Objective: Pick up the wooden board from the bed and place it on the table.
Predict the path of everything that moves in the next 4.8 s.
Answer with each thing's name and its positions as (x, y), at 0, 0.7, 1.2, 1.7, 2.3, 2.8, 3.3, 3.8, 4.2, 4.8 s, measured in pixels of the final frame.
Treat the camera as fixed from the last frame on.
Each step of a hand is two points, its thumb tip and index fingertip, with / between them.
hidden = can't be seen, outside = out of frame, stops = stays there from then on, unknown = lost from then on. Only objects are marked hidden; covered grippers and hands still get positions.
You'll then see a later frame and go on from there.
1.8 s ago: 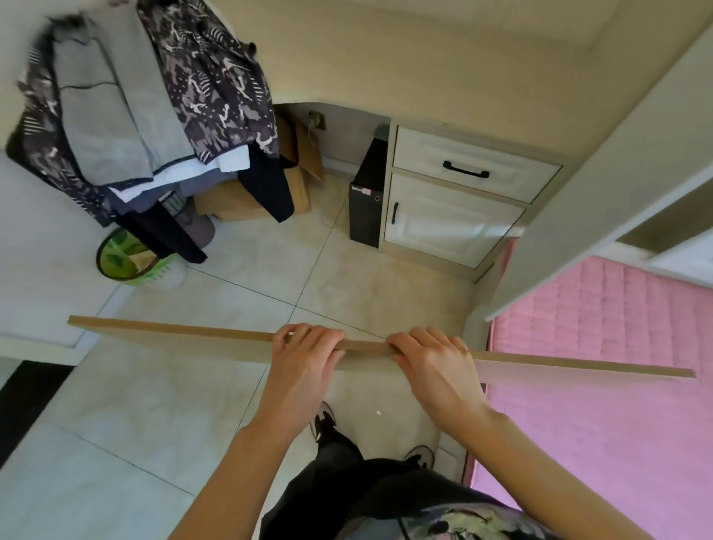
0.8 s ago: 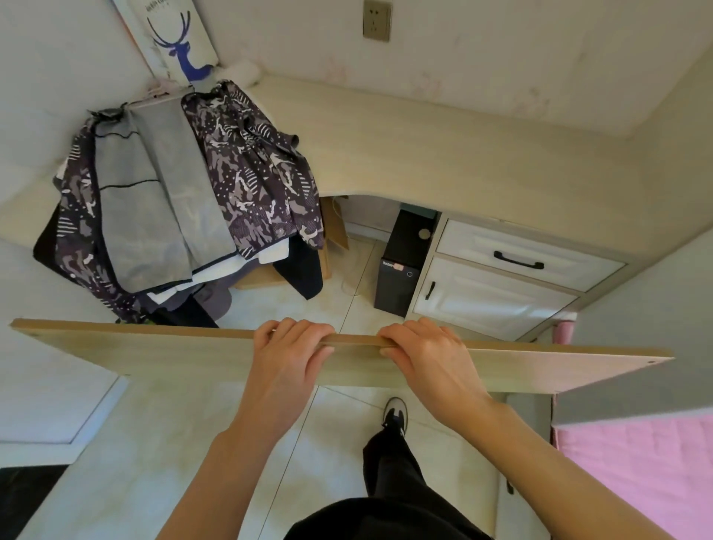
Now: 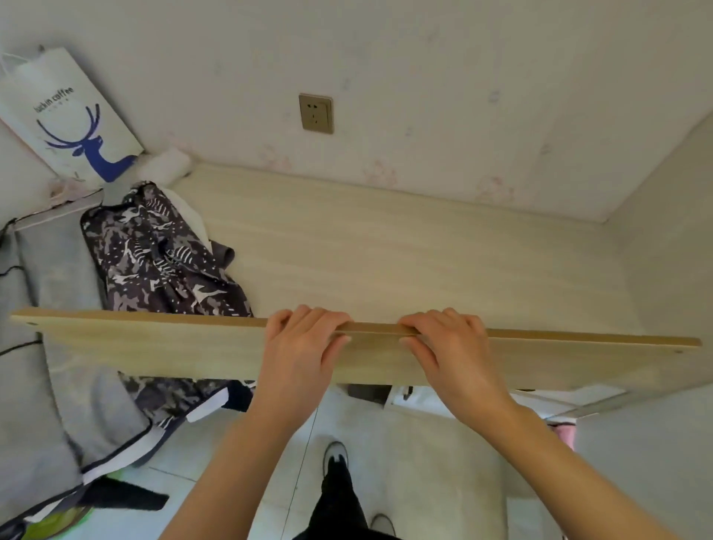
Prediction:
long wooden board: (370, 353) (396, 218) (428, 222) (429, 219) (417, 230) (402, 250) (392, 255) (390, 254) (390, 258) (388, 250)
left hand: (345, 333)/(348, 323) (388, 213)/(393, 211) (410, 219)/(414, 216) (407, 214)/(411, 211) (384, 252)/(381, 212) (355, 263)/(346, 239) (344, 263)/(336, 249) (343, 264)/(336, 252) (334, 274)/(332, 254) (333, 264)/(332, 245)
right hand: (407, 333)/(399, 325) (437, 223)/(434, 223) (451, 220)/(447, 219) (445, 215)/(441, 213) (424, 226)/(431, 210) (418, 244)/(426, 228) (405, 248)/(413, 235) (414, 235)/(410, 232) (412, 289)/(419, 279) (407, 278)/(417, 269)

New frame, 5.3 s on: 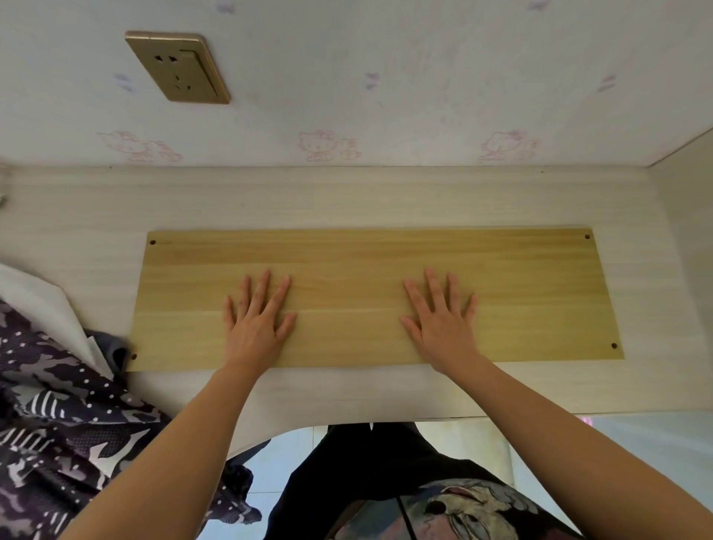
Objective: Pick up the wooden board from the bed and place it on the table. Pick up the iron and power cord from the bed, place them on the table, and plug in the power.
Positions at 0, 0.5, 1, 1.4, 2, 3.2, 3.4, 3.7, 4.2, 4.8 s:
long wooden board: (372, 294) (383, 298) (374, 312) (374, 312) (374, 312) hidden hidden hidden hidden hidden
left hand: (292, 313)/(284, 279) (315, 322)/(295, 293) (382, 391)/(376, 370) (389, 433)/(397, 406) outside outside outside outside outside outside
right hand: (402, 316)/(410, 282) (414, 321)/(418, 284) (451, 377)/(451, 343) (469, 455)/(469, 422) outside outside outside outside outside outside

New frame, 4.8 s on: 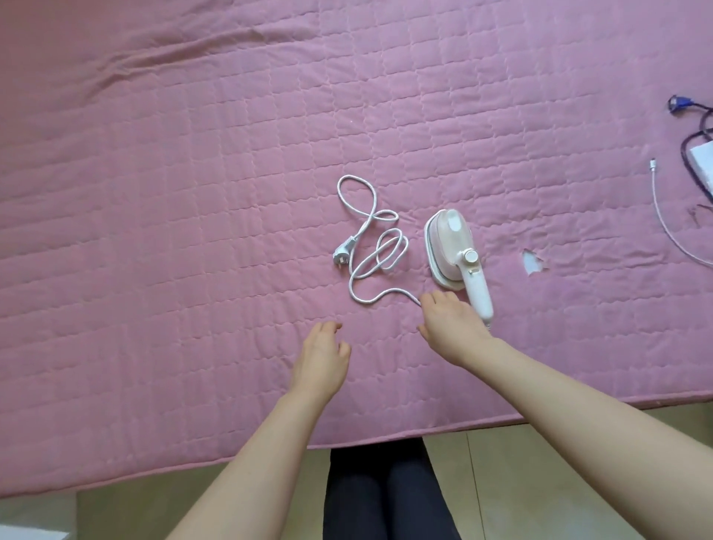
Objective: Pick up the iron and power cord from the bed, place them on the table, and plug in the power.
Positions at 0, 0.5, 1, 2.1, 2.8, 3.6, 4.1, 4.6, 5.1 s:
white power cord with plug: (379, 247) (379, 247) (378, 249) (377, 291) (374, 299) (385, 303) (394, 275) (407, 252) (413, 252)
left hand: (339, 340)/(338, 323) (353, 282)/(349, 278) (354, 278)/(355, 273) (347, 309)/(353, 305) (385, 294)/(380, 293) (398, 305)/(398, 305) (405, 275)/(410, 280) (423, 270)/(405, 255) (440, 266)/(414, 259)
right hand: (422, 319)/(427, 306) (404, 304)/(408, 288) (417, 296)/(414, 290) (403, 301)/(403, 277) (405, 329)/(396, 319) (411, 332)/(406, 323) (452, 312)/(450, 291) (469, 279)/(481, 273) (474, 288)/(485, 286)

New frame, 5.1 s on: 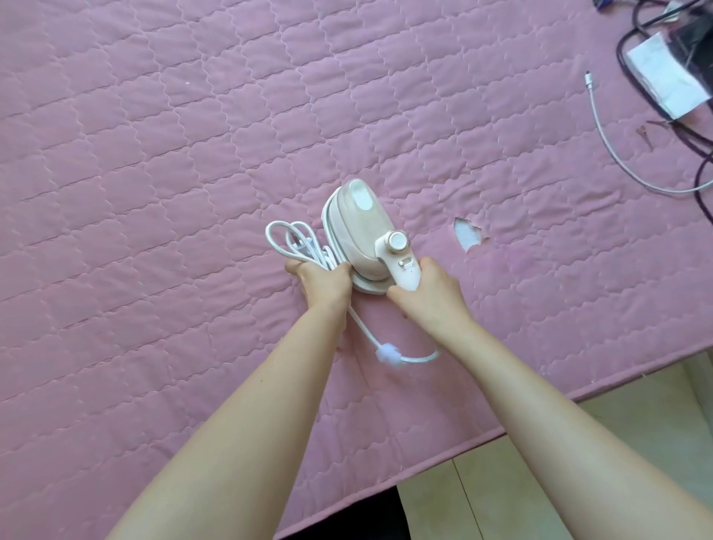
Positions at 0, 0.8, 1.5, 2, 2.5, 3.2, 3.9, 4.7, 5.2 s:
small cream handheld iron: (373, 234) (333, 289) hidden hidden hidden hidden hidden hidden hidden
white power cord with plug: (312, 252) (203, 356) hidden hidden hidden hidden hidden hidden hidden
oval white iron rest pad: (348, 251) (279, 337) hidden hidden hidden hidden hidden hidden hidden
left hand: (348, 265)/(312, 262) (245, 363)/(227, 343) unknown
right hand: (393, 290)/(409, 282) (353, 382)/(359, 374) unknown

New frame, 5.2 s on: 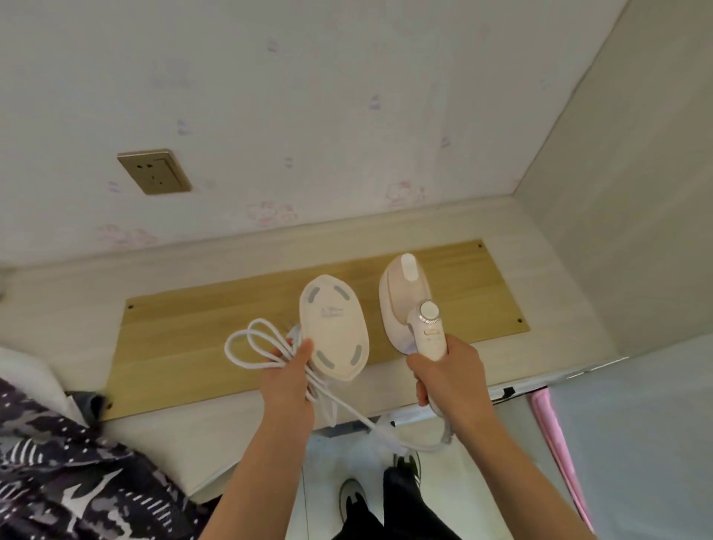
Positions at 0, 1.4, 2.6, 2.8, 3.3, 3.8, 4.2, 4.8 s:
small cream handheld iron: (411, 305) (468, 261) (444, 283) (444, 283) (441, 282) (435, 267) stops
white power cord with plug: (277, 353) (390, 290) (362, 294) (359, 295) (357, 291) (371, 264) (365, 274) (323, 276)
oval white iron rest pad: (333, 326) (444, 273) (426, 275) stops
left hand: (311, 344)/(303, 336) (415, 296)/(402, 288) (377, 292)/(373, 286) (374, 292)/(370, 286) (378, 286)/(368, 280) (386, 254)/(381, 248) (382, 260)/(371, 255) (310, 259)/(323, 271)
right hand: (415, 364)/(422, 363) (479, 299)/(483, 298) (453, 320)/(458, 320) (451, 322)/(457, 320) (446, 316)/(454, 317) (408, 282)/(403, 286) (384, 287)/(389, 272) (435, 265)/(428, 268)

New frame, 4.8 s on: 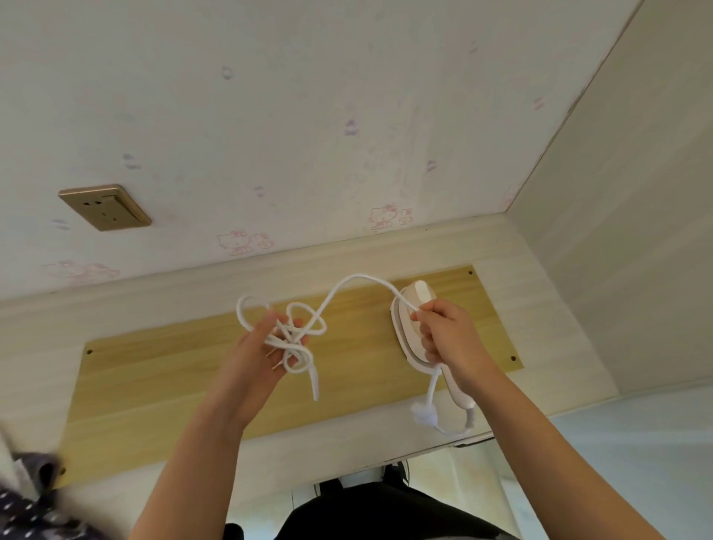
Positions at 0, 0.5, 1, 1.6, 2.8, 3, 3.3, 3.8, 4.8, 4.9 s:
white power cord with plug: (293, 334) (296, 308) (269, 284) (244, 263) (234, 331) (217, 347) (217, 346) (171, 358) (140, 325) (140, 325)
left hand: (278, 316)/(293, 327) (287, 296)/(294, 298) (259, 258)/(271, 256) (223, 235)/(233, 226) (195, 257)/(227, 268) (185, 245)/(219, 256) (156, 250)/(172, 250) (115, 264)/(139, 266) (97, 243)/(86, 226) (99, 243)/(88, 227)
right hand: (420, 316)/(411, 321) (459, 321)/(455, 325) (402, 311)/(397, 319) (316, 292)/(310, 316) (239, 252)/(221, 261) (222, 289)/(194, 290) (208, 319)/(194, 315) (120, 253)/(116, 241) (94, 235)/(100, 222) (99, 235)/(101, 223)

